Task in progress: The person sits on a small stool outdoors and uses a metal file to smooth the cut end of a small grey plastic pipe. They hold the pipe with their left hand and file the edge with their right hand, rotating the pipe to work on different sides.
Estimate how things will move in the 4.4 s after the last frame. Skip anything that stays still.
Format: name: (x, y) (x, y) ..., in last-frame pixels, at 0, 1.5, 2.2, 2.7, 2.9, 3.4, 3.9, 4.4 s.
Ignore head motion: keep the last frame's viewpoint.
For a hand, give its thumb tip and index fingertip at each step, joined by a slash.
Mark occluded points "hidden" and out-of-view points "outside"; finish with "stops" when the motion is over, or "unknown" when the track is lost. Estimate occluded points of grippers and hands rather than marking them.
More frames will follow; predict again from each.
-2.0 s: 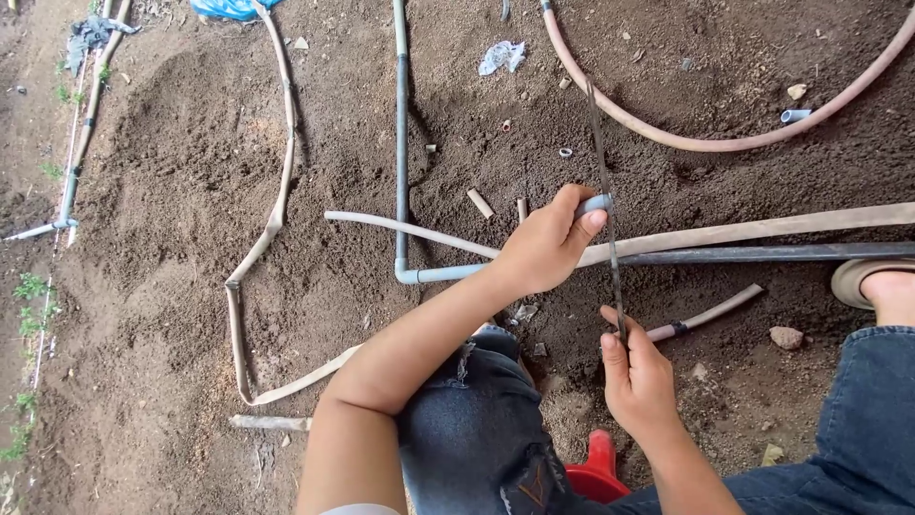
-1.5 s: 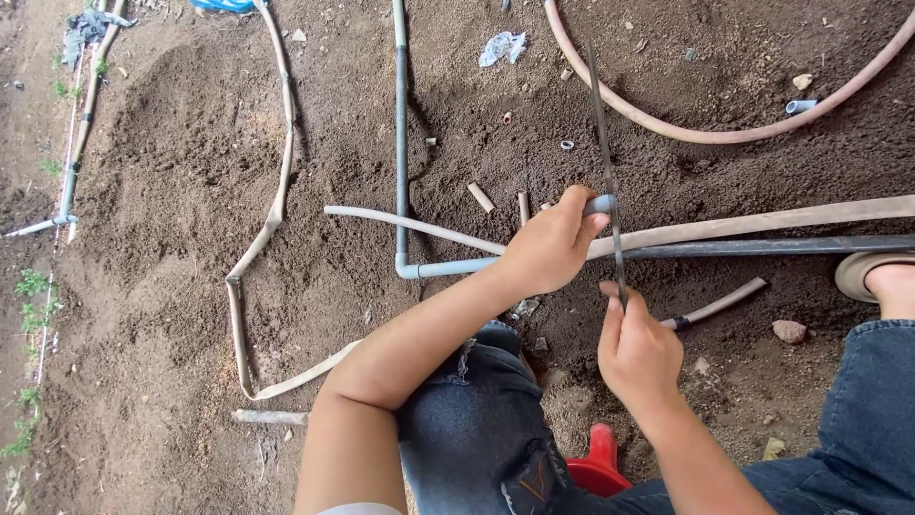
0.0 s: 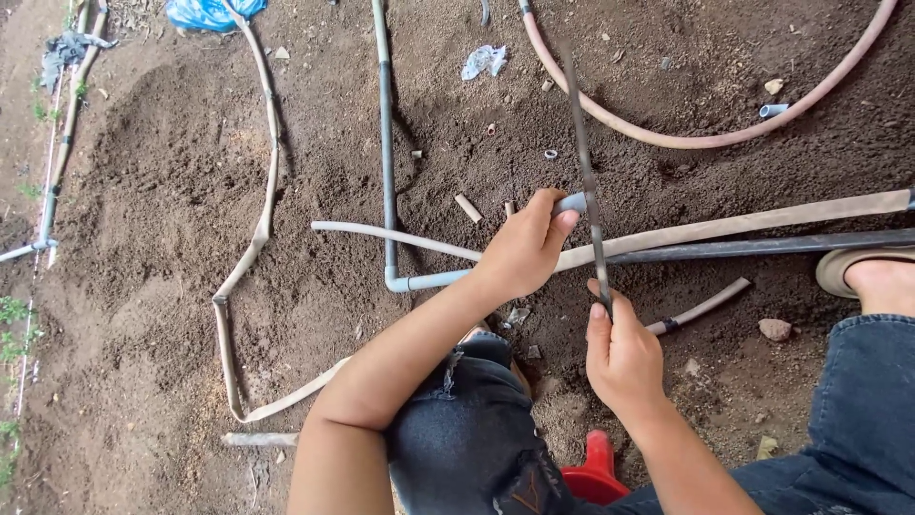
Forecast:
short grey plastic pipe: (563, 206) (571, 211) (553, 195) (565, 200) (571, 204) (558, 194) (567, 204) (549, 190)
long flat metal file blade: (588, 179) (583, 162) (568, 175) (580, 170) (588, 119) (574, 153) (580, 178) (653, 204)
left hand: (572, 215)/(566, 202) (576, 218)/(570, 214) (561, 201)/(554, 192) (571, 210)/(560, 199) (580, 218)/(564, 197) (563, 203)/(545, 199) (569, 212)/(551, 208) (555, 199)/(546, 181)
right hand: (599, 308)/(589, 290) (597, 285)/(597, 276) (578, 297)/(574, 301) (584, 292)/(577, 292) (590, 253)/(588, 254) (577, 272)/(575, 258) (584, 297)/(582, 282) (607, 338)/(605, 311)

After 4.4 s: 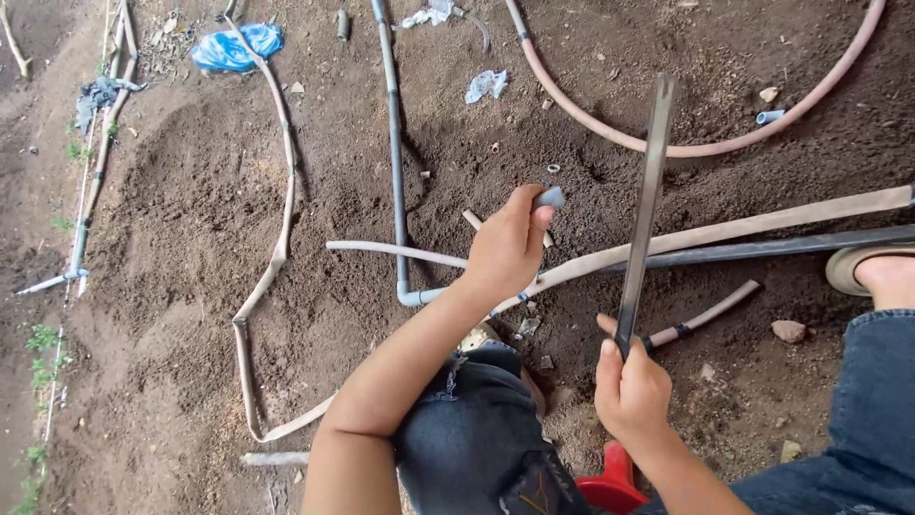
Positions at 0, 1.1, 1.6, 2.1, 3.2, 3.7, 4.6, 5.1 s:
short grey plastic pipe: (543, 202) (558, 214) (565, 216) (548, 194) (530, 190) (500, 168) (507, 207) (506, 216)
long flat metal file blade: (646, 212) (581, 183) (577, 137) (563, 140) (552, 187) (603, 255) (688, 285) (668, 288)
left hand: (549, 210)/(541, 194) (563, 225)/(568, 206) (571, 225)/(561, 209) (550, 205)/(544, 188) (528, 202)/(521, 188) (502, 181)/(489, 166) (523, 210)/(517, 193) (532, 220)/(517, 200)
right hand: (609, 345)/(605, 318) (593, 310)/(585, 296) (588, 250)/(588, 263) (576, 251)/(570, 257) (566, 291)/(562, 302) (590, 358)/(584, 352) (680, 357)/(676, 352) (668, 362)/(662, 361)

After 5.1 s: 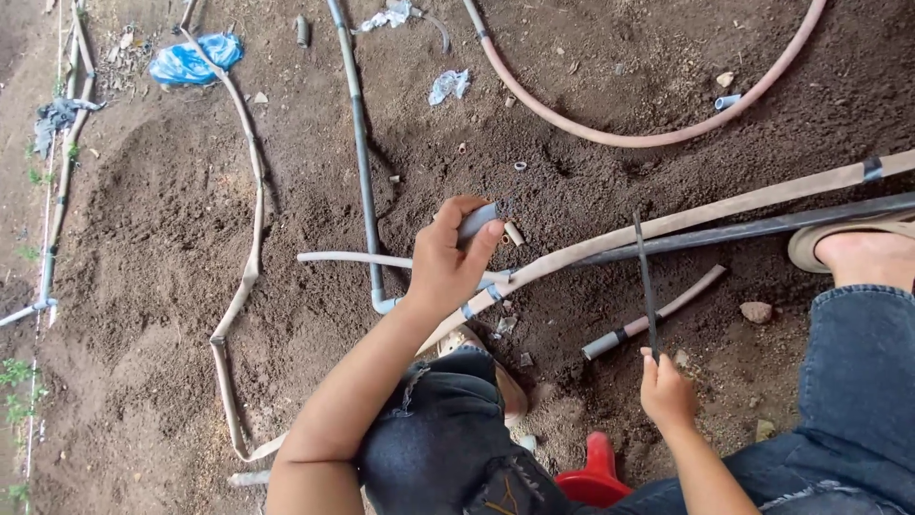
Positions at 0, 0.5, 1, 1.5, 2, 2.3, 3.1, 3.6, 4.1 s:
short grey plastic pipe: (475, 222) (493, 224) (507, 243) (515, 231) (521, 225) (530, 233) (546, 239) (510, 199) (512, 203)
long flat metal file blade: (646, 283) (616, 282) (607, 305) (599, 309) (578, 184) (552, 165) (559, 131) (535, 201) (531, 196)
left hand: (499, 224)/(485, 205) (516, 233)/(503, 212) (532, 257)/(524, 225) (524, 244)/(524, 210) (532, 239)/(516, 210) (538, 247)/(534, 221) (553, 252)/(539, 239) (519, 208)/(507, 200) (516, 213)/(506, 213)
right hand: (650, 356)/(645, 355) (630, 354)/(624, 343) (621, 368)/(617, 384) (617, 375)/(606, 375) (577, 318)/(565, 302) (565, 305)/(554, 299) (563, 266)/(572, 271) (547, 316)/(543, 322) (538, 307)/(539, 322)

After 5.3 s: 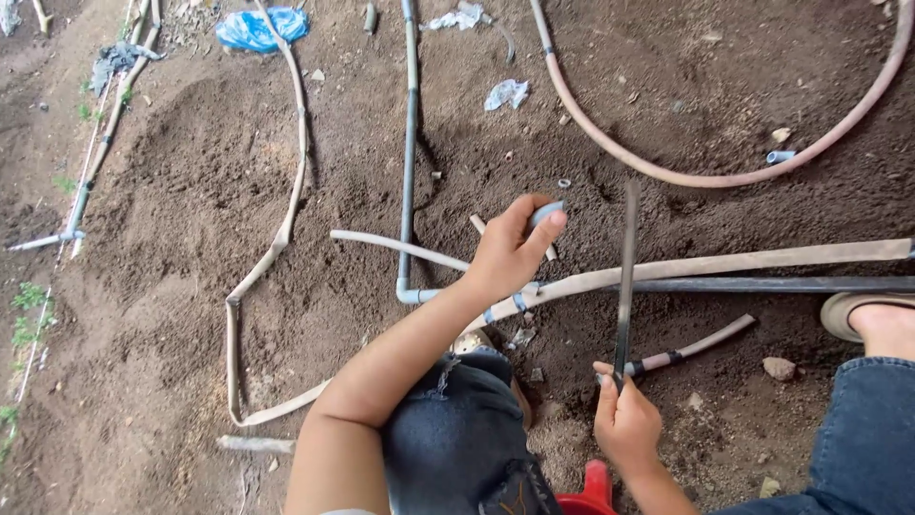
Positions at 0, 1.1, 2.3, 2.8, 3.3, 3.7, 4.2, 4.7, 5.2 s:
short grey plastic pipe: (543, 216) (568, 250) (600, 244) (602, 241) (597, 241) (604, 256) (594, 269) (610, 275) (609, 275)
long flat metal file blade: (628, 280) (596, 322) (619, 190) (617, 198) (612, 202) (625, 170) (624, 184) (640, 195) (638, 198)
left hand: (560, 218)/(556, 211) (587, 262)/(582, 246) (589, 235)/(590, 233) (592, 235)/(589, 232) (589, 236)/(584, 234) (601, 253)/(591, 246) (585, 249)/(580, 246) (615, 263)/(604, 257) (616, 276)/(603, 270)
right hand: (606, 379)/(598, 365) (611, 397)/(607, 392) (608, 322)/(594, 319) (606, 327)/(597, 328) (600, 331)/(590, 326) (599, 298)/(595, 310) (593, 308)/(591, 312) (601, 314)/(599, 317) (618, 312)/(614, 319)

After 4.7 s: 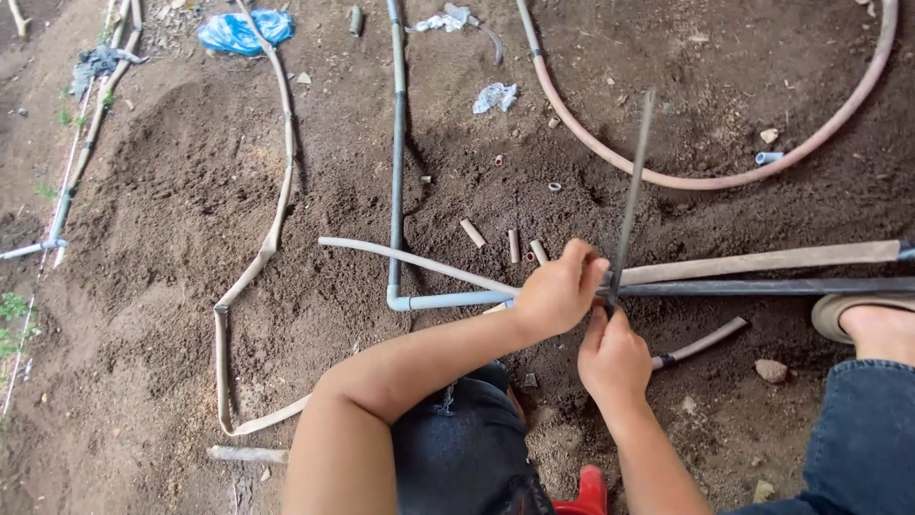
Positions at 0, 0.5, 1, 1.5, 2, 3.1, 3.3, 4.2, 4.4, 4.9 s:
short grey plastic pipe: (603, 278) (602, 277) (554, 226) (581, 243) (588, 253) (587, 274) (591, 276) (557, 233) (589, 266) (571, 250)
long flat metal file blade: (632, 197) (631, 200) (580, 257) (601, 221) (607, 196) (613, 192) (618, 192) (580, 232) (618, 175) (597, 217)
left hand: (609, 266)/(597, 259) (610, 279)/(596, 273) (561, 229)/(548, 225) (588, 240)/(571, 243) (594, 260)/(576, 249) (594, 281)/(576, 270) (597, 280)/(579, 271) (567, 241)/(550, 238) (593, 271)/(575, 262) (581, 252)/(562, 250)
right hand: (595, 316)/(593, 319) (611, 314)/(608, 320) (585, 360)/(581, 351) (595, 320)/(593, 317) (597, 317)/(599, 316) (599, 313)/(602, 323) (601, 313)/(605, 320) (578, 332)/(572, 326) (601, 293)/(603, 305) (580, 324)/(574, 320)

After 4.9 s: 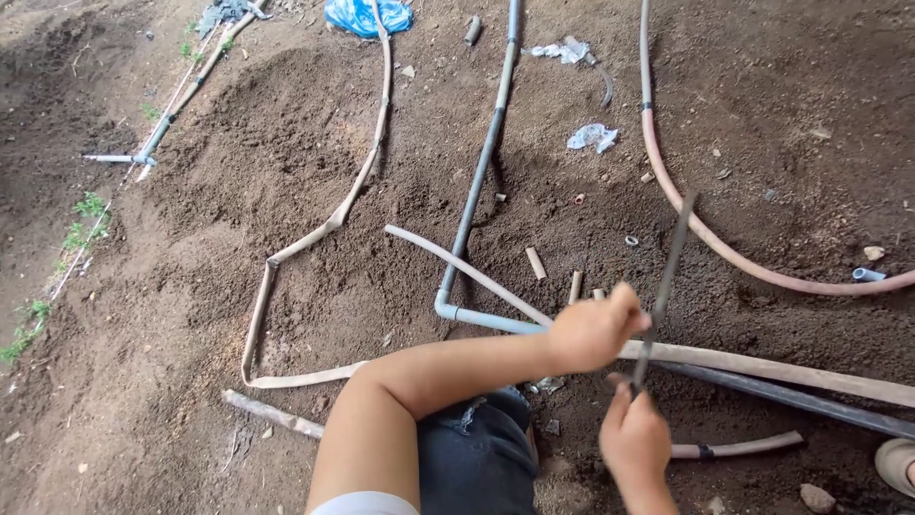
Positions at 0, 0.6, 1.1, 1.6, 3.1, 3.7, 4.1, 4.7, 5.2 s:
short grey plastic pipe: (638, 315) (585, 255) (601, 301) (601, 336) (606, 344) (633, 295) (636, 299) (646, 300) (626, 269)
long flat metal file blade: (665, 289) (591, 348) (583, 387) (582, 392) (638, 373) (695, 259) (672, 244) (672, 255) (635, 295)
left hand: (648, 320)/(627, 312) (589, 255)/(569, 252) (620, 312)/(605, 289) (611, 350)/(610, 338) (605, 352)/(615, 348) (636, 312)/(649, 284) (637, 312)/(638, 290) (653, 315)/(648, 294) (625, 282)/(620, 261)
right hand: (620, 388)/(613, 383) (581, 451)/(572, 443) (585, 473)/(581, 466) (582, 467)/(580, 471) (624, 456)/(613, 457) (669, 379)/(645, 366) (650, 368)/(637, 364) (647, 376)/(646, 375) (616, 391)/(613, 386)

